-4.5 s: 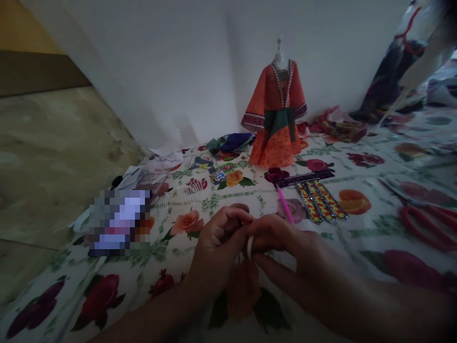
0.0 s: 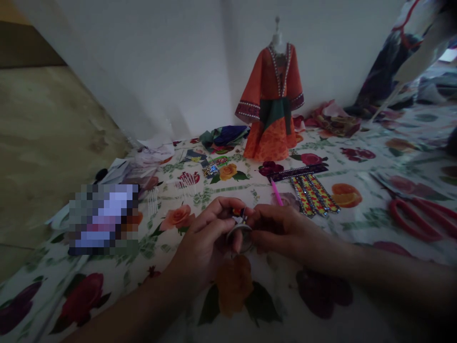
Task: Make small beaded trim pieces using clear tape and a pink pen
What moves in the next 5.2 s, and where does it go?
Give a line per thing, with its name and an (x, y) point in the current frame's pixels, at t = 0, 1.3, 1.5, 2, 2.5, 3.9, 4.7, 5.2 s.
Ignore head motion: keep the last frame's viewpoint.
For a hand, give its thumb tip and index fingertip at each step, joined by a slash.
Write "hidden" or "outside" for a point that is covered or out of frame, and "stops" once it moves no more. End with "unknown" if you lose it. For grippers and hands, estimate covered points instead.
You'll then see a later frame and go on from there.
small white tape roll: (240, 237) (246, 228) (247, 225) (243, 231) (248, 238) (248, 243) (240, 232) (235, 226)
small multicolored beaded trim piece: (240, 216) (242, 206) (243, 205) (244, 204) (245, 206) (249, 214) (246, 210) (241, 203)
left hand: (238, 223)/(244, 212) (235, 212)/(233, 198) (239, 218)/(235, 202) (242, 221)/(243, 216) (244, 224)/(248, 222) (252, 228)/(249, 227) (246, 219)/(240, 218) (239, 211)/(236, 211)
right hand: (247, 237)/(245, 238) (252, 225)/(252, 227) (252, 222)/(252, 224) (254, 217)/(250, 221) (255, 220)/(255, 223) (258, 222)/(260, 227) (280, 195)/(277, 194) (314, 150)/(307, 156)

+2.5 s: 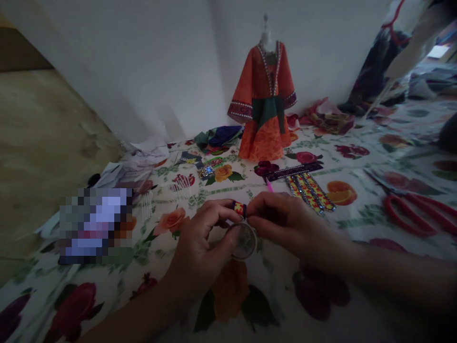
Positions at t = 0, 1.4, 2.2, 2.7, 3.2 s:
small white tape roll: (242, 241) (242, 246) (234, 235) (229, 229) (230, 230)
small multicolored beaded trim piece: (239, 208) (243, 216) (240, 212) (235, 205) (234, 206)
left hand: (238, 227)/(242, 225) (246, 230)/(243, 229) (240, 221)/(235, 220) (233, 214)/(230, 214) (236, 215)/(232, 214)
right hand: (248, 222)/(249, 225) (253, 224)/(254, 229) (275, 195)/(272, 195) (306, 149)/(300, 155) (312, 146)/(308, 151)

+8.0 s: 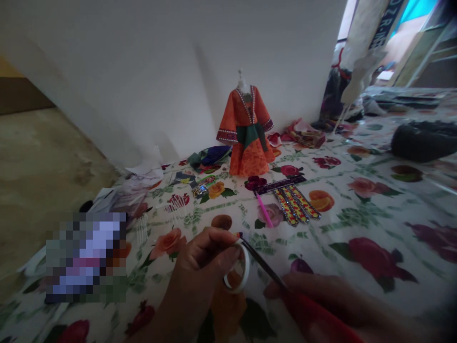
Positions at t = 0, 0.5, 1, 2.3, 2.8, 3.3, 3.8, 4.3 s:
small white tape roll: (236, 269) (241, 272) (239, 272) (237, 274) (238, 271) (246, 275) (250, 284) (251, 278)
red-handled scissors: hidden hidden (287, 294) hidden hidden (358, 199) stops
left hand: (238, 248)/(231, 246) (240, 250)/(235, 248) (241, 251)/(236, 250) (243, 253)/(236, 251) (239, 251)/(235, 250) (239, 255)/(242, 254) (242, 262)/(248, 260) (243, 262)/(247, 258)

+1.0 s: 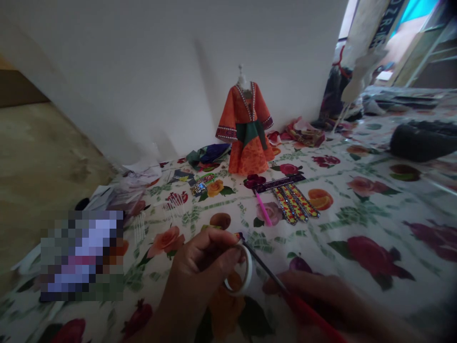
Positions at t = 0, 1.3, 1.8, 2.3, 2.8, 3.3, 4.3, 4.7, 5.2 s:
small white tape roll: (238, 271) (235, 272) (237, 270) (245, 273) (249, 282) (249, 276) (248, 265) (255, 268) (262, 241)
red-handled scissors: (286, 293) hidden hidden (358, 198) stops
left hand: (239, 250)/(234, 248) (241, 251)/(235, 249) (237, 249)/(233, 249) (237, 253)/(241, 252) (240, 260)/(247, 258) (241, 260)/(246, 257) (238, 254)/(249, 248) (232, 245)/(243, 236) (224, 236)/(236, 230)

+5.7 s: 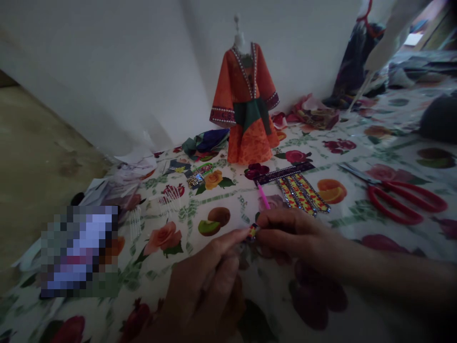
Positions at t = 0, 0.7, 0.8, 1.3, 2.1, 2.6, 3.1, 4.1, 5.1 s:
small multicolored beaded trim piece: (253, 232) (244, 251) (245, 252) (247, 258) (251, 270) (252, 273) (250, 273) (250, 270) (251, 277)
left hand: (233, 259)/(245, 232) (243, 252)/(238, 258) (244, 253)/(237, 257) (252, 260)/(243, 260) (251, 267)/(248, 277) (249, 266)/(248, 278) (246, 272)/(246, 283) (244, 267)/(249, 275) (250, 271)/(248, 287)
right hand: (255, 238)/(267, 252) (253, 269)/(254, 272) (253, 266)/(256, 270) (253, 264)/(255, 268) (254, 272)/(258, 274) (258, 271)/(261, 274) (257, 275)/(261, 280) (252, 266)/(259, 271) (257, 276)/(260, 278)

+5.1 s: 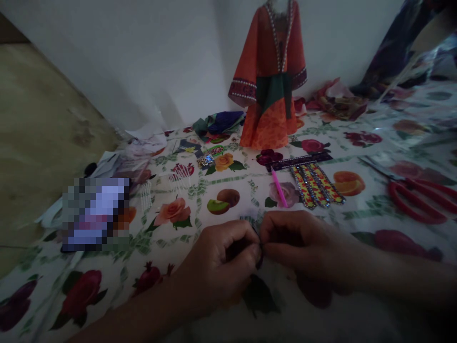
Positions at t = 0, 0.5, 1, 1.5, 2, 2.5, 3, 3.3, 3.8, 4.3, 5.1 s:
left hand: (259, 248)/(256, 261) (256, 246)/(258, 259) (257, 248)/(256, 261) (257, 249)/(256, 263) (256, 245)/(256, 258) (258, 248)/(258, 263) (259, 248)/(258, 262) (258, 247)/(255, 261) (255, 248)/(254, 262) (257, 239)/(255, 258) (259, 246)/(259, 259)

